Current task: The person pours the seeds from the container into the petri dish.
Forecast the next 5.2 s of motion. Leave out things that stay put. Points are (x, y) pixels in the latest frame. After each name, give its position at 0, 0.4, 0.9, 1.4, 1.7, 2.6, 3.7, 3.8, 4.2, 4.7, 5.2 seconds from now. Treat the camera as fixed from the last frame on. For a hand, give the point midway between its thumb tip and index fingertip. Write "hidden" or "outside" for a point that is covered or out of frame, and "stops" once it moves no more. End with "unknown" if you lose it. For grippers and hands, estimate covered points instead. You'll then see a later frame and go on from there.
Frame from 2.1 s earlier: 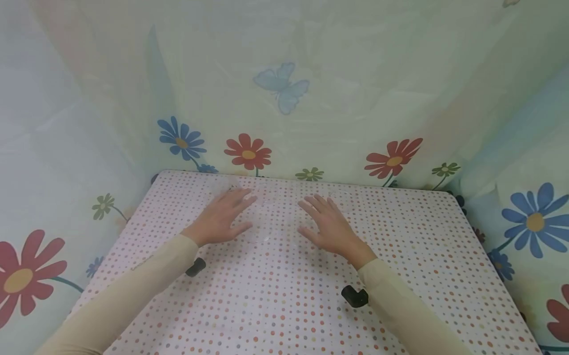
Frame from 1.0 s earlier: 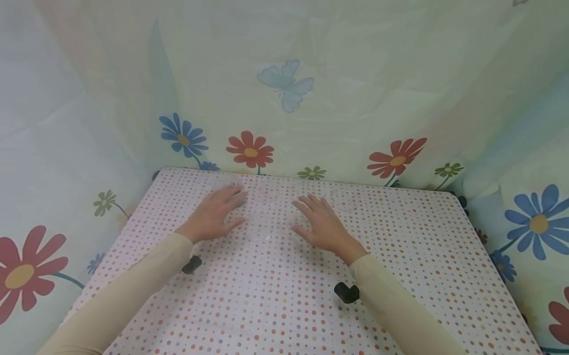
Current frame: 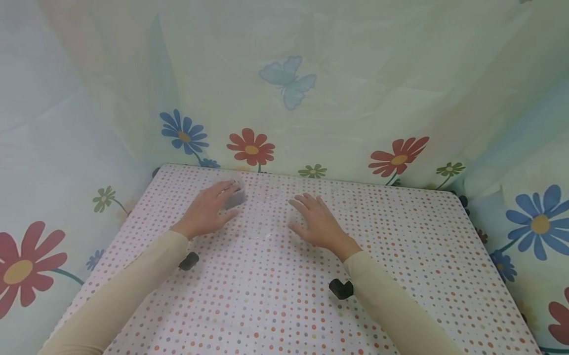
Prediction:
left hand: (251, 199) (247, 198) (243, 196) (239, 193) (237, 192) (233, 189) (231, 191) unknown

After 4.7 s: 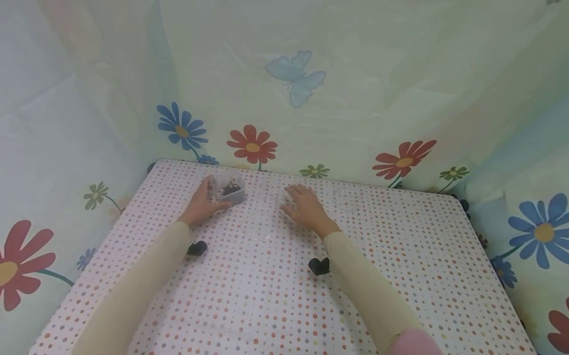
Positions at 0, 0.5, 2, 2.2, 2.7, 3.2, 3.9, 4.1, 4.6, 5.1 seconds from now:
small clear plastic seed container: (229, 189) (229, 189) (233, 182) (234, 181) (235, 181) (238, 181) (241, 178) (241, 178) (244, 178) (249, 176)
left hand: (233, 189) (235, 188) (241, 182) (242, 181) (242, 180) (245, 179) (247, 177) (249, 177) (252, 175) (255, 174)
right hand: (296, 197) (296, 195) (290, 190) stops

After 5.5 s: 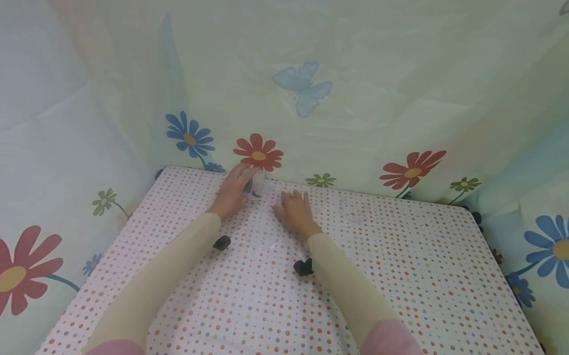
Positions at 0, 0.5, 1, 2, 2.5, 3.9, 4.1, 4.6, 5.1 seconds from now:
small clear plastic seed container: (256, 183) (259, 183) (261, 183) (264, 183) (264, 182) (262, 182) (264, 181) (269, 181) (272, 182)
left hand: (265, 181) (268, 182) (272, 180) (276, 181) (276, 182) (271, 177) (273, 177) (278, 178) (280, 179)

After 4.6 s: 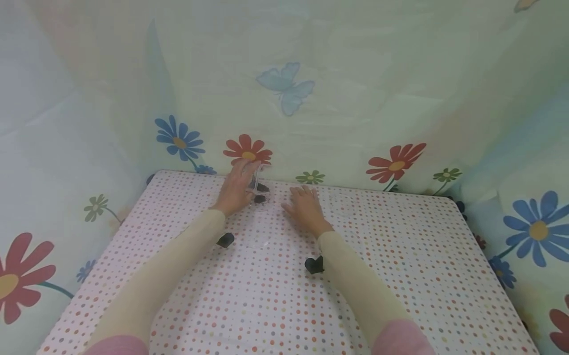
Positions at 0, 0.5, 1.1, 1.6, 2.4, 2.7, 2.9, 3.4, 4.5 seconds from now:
small clear plastic seed container: (260, 179) (262, 181) (264, 182) (267, 182) (270, 182) (271, 183) stops
left hand: (268, 177) (270, 177) (273, 178) (276, 178) (279, 179) (280, 179) (281, 179) (283, 179) (286, 180)
right hand: (299, 196) (304, 196) (310, 197) (316, 197) (320, 199) (320, 198) (321, 199) (321, 200) (323, 204)

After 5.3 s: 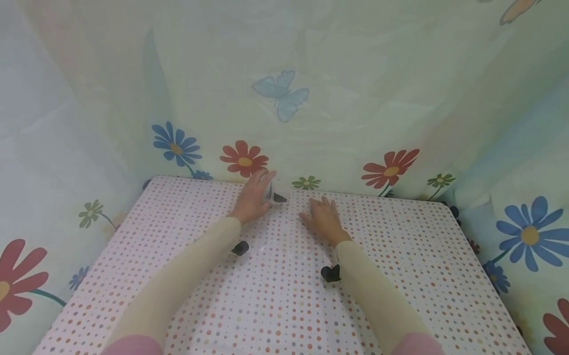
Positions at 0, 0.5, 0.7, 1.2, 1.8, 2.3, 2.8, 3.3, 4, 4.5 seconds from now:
small clear plastic seed container: (275, 190) (277, 191) (278, 191) (280, 192) (282, 193) (283, 193) (285, 193) (285, 192) (289, 192) (290, 192)

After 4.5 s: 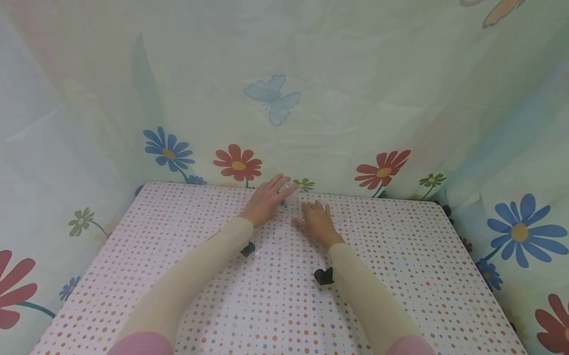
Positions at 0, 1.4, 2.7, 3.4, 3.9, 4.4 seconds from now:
small clear plastic seed container: (284, 194) (289, 193) (288, 195) (293, 188) (298, 190) (302, 193)
left hand: (299, 193) (302, 193) (297, 188) (304, 186) (310, 188) (316, 189)

